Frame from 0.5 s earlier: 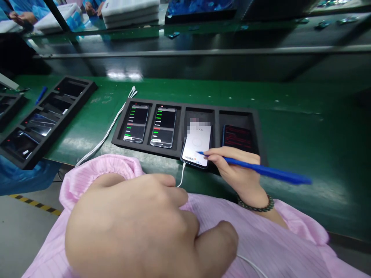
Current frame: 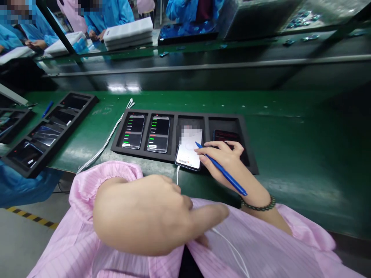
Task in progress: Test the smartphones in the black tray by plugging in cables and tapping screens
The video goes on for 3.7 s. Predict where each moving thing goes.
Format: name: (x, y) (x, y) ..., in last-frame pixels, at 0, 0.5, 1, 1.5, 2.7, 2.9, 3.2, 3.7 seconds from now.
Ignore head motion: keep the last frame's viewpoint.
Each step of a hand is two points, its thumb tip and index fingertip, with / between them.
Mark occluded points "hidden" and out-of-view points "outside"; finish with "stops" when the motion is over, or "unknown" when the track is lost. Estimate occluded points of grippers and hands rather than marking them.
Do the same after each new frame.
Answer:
blue pen: (221, 169) (221, 173) (224, 179) (216, 174) (251, 134) (246, 136) (247, 139) (253, 142)
smartphone: (190, 148) (190, 148) (190, 149) (190, 148) (191, 137) stops
smartphone: (227, 148) (227, 148) (227, 148) (227, 148) (228, 153) (226, 153) (227, 154) (232, 155)
thin white earphone cable: (177, 180) (175, 192) (175, 193) (174, 191) (208, 200) (209, 200) (210, 199) (219, 200)
right hand: (199, 154)/(194, 156) (209, 165)/(194, 160) (210, 170)/(196, 168) (195, 170)/(197, 163) (231, 128)/(230, 128) (229, 129)/(227, 130) (231, 129)/(226, 133) (234, 131)/(228, 134)

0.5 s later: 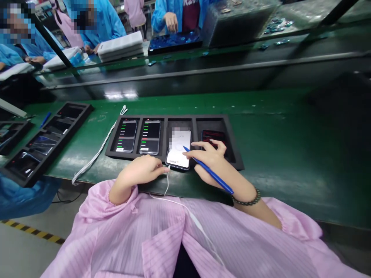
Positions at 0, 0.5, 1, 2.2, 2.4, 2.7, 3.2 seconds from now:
blue pen: (209, 171) (211, 176) (204, 172) (235, 133) (231, 134) (232, 137) (236, 140)
smartphone: (179, 149) (179, 149) (179, 149) (180, 138) stops
thin white earphone cable: (166, 192) (167, 192) (166, 191) (199, 198) (200, 198) (201, 197) (209, 197)
left hand: (170, 170)/(158, 177) (175, 171)/(164, 178) (169, 168)/(165, 177) (206, 182)/(207, 188) (206, 180)/(207, 185) (207, 176)/(209, 183) (212, 187)/(213, 181)
right hand: (197, 164)/(184, 160) (198, 168)/(185, 167) (184, 169)/(185, 162) (216, 127)/(216, 128) (215, 129)/(214, 130) (216, 129)/(213, 132) (219, 131)/(215, 134)

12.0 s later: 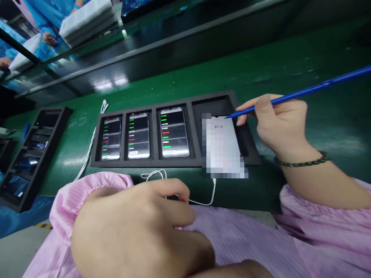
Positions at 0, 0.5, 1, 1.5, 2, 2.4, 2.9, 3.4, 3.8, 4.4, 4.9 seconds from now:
blue pen: (299, 93) (292, 103) (248, 132) (276, 131) (326, 169) (322, 173) (319, 173) (328, 174) (287, 122) (253, 108) (252, 109)
left hand: (210, 255)/(216, 270) (204, 240)/(225, 255) (206, 240)/(214, 238) (199, 229)/(224, 237) (204, 219)/(222, 232) (211, 225)/(227, 234) (217, 231)/(226, 232) (210, 235)/(224, 237) (203, 273)/(219, 269) (158, 226)/(172, 239) (164, 225)/(162, 244)
right hand: (261, 98)/(237, 113) (231, 109)/(232, 121) (214, 144)/(215, 123) (237, 122)/(226, 111) (270, 157)/(272, 175) (246, 159)/(252, 174) (245, 159)/(257, 176) (270, 155)/(268, 168) (237, 102)/(229, 104) (212, 104)/(229, 95) (211, 105)/(230, 94)

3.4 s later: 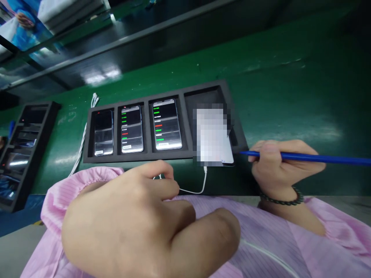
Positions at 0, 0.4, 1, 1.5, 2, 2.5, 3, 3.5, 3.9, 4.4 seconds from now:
blue pen: (306, 158) (273, 110) (243, 98) (242, 99) (240, 99) (243, 109) (228, 126) (258, 135) (265, 142) (245, 156)
thin white earphone cable: (191, 192) (191, 192) (191, 192) (191, 192) (191, 192) (191, 192) (194, 194) (157, 222) (167, 223) (172, 218)
left hand: (198, 220)/(211, 220) (190, 253)/(206, 249) (150, 215)/(164, 226) (155, 214)/(154, 231) (168, 219)/(158, 237) (162, 208)/(167, 222) (201, 185)/(184, 186) (205, 172)/(190, 175) (201, 171)/(196, 177) (206, 171)/(198, 178)
right hand: (256, 143)/(254, 156) (227, 92)/(219, 94) (204, 95)/(221, 85) (202, 96)/(221, 85) (200, 102)/(220, 90) (206, 124)/(208, 102) (198, 140)/(198, 116) (218, 150)/(215, 124) (222, 160)/(217, 130) (216, 164)/(203, 146)

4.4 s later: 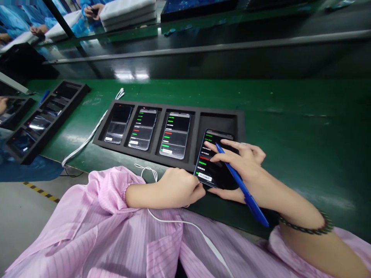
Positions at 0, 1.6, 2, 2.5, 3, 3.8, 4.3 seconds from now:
blue pen: (241, 184) hidden (261, 164) (259, 158) (228, 166) (223, 186) (228, 170)
smartphone: (213, 159) (217, 141) (217, 141) (217, 141) (217, 141) (218, 141) (223, 139)
thin white earphone cable: (154, 217) (117, 182) (118, 181) (118, 181) (124, 173) (126, 170) (115, 170)
white charging cable bundle: (96, 130) (96, 130) (96, 130) (96, 130) (96, 130) (108, 106) (63, 138)
left hand: (199, 186)/(189, 190) (56, 127)/(73, 140) (60, 126)/(67, 135) (61, 125)/(66, 131) (94, 109)/(93, 117) (117, 92)/(115, 93) (83, 92)/(83, 94)

